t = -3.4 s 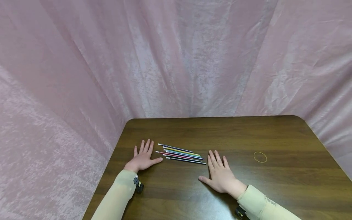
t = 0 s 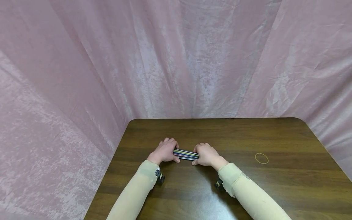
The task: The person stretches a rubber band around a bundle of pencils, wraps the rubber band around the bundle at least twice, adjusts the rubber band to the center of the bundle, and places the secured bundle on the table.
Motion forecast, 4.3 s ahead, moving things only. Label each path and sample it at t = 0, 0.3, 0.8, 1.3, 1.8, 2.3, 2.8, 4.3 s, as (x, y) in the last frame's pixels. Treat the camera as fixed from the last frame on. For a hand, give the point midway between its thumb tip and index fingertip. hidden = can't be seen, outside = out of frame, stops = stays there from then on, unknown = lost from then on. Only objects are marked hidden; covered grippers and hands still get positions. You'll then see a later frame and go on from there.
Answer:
bundle of colored pencils: (185, 155) (185, 154) (185, 156) (185, 156) (185, 154) (188, 149) (189, 148) (191, 145)
left hand: (177, 154) (177, 154) (177, 156) (177, 159) (177, 156) (179, 149) (180, 149) (179, 142)
right hand: (192, 158) (192, 158) (192, 158) (192, 160) (192, 157) (195, 151) (197, 149) (205, 146)

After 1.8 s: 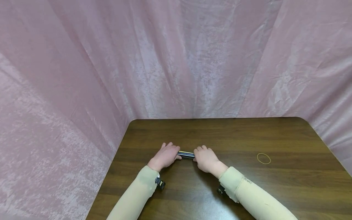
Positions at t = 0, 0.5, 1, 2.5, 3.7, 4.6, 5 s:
bundle of colored pencils: (186, 155) (189, 149) (191, 148) (192, 145) (191, 144) (191, 145) (187, 145)
left hand: (178, 156) (180, 150) (181, 149) (180, 142) (180, 143) (180, 142) (177, 144)
right hand: (194, 158) (196, 151) (198, 149) (206, 146) (208, 143) (210, 144) (227, 142)

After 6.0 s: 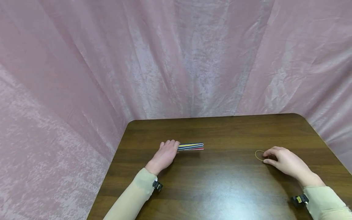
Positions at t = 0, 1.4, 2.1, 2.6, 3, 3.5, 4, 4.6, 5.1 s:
bundle of colored pencils: (184, 147) (184, 149) (189, 147) (192, 148) (193, 147) (192, 146) (192, 144) (194, 144) (197, 143)
yellow rubber band: (261, 155) (261, 155) (239, 146) (217, 146) (212, 145) (209, 145) (205, 143) (204, 144) (199, 146)
left hand: (176, 147) (176, 151) (181, 148) (184, 149) (184, 148) (183, 146) (183, 145) (186, 147) (186, 145)
right hand: (260, 159) (262, 160) (239, 146) (218, 144) (212, 144) (210, 145) (204, 147) (200, 148) (193, 160)

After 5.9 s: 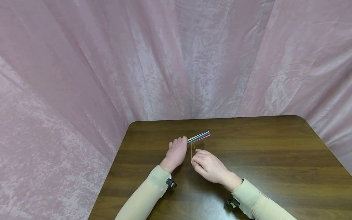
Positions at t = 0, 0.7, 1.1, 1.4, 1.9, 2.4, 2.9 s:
bundle of colored pencils: (192, 139) (188, 134) (193, 141) (193, 142) (193, 145) stops
yellow rubber band: (193, 149) (194, 144) (199, 144) (199, 145) (201, 146) stops
right hand: (193, 164) (199, 141) (207, 139) (206, 135) (202, 139) (196, 147) (200, 147)

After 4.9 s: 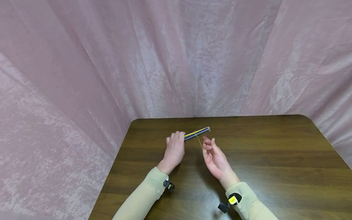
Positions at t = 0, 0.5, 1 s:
bundle of colored pencils: (191, 135) (194, 140) (194, 146)
yellow rubber band: (198, 137) (201, 142) (200, 148)
right hand: (206, 138) (212, 137) (200, 143)

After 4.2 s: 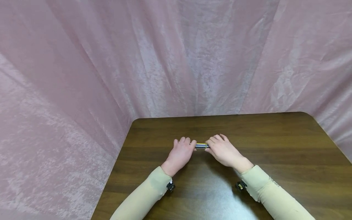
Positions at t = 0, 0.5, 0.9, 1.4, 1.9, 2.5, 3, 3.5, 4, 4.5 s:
bundle of colored pencils: (201, 145) (201, 146) (200, 145) (200, 144) (201, 146) (201, 147) (200, 147) (206, 145) stops
yellow rubber band: (208, 146) (207, 146) (204, 145) (203, 144) (201, 146) (203, 147) (200, 147) (206, 145) (209, 143) (208, 143)
left hand: (192, 147) (193, 146) (191, 146) (192, 146) (193, 147) (193, 148) (191, 149) (197, 146) (200, 144) (199, 143)
right hand: (205, 147) (203, 147) (204, 145) (203, 146) (198, 147) (197, 147) (203, 149) (209, 146) (211, 144) (211, 143)

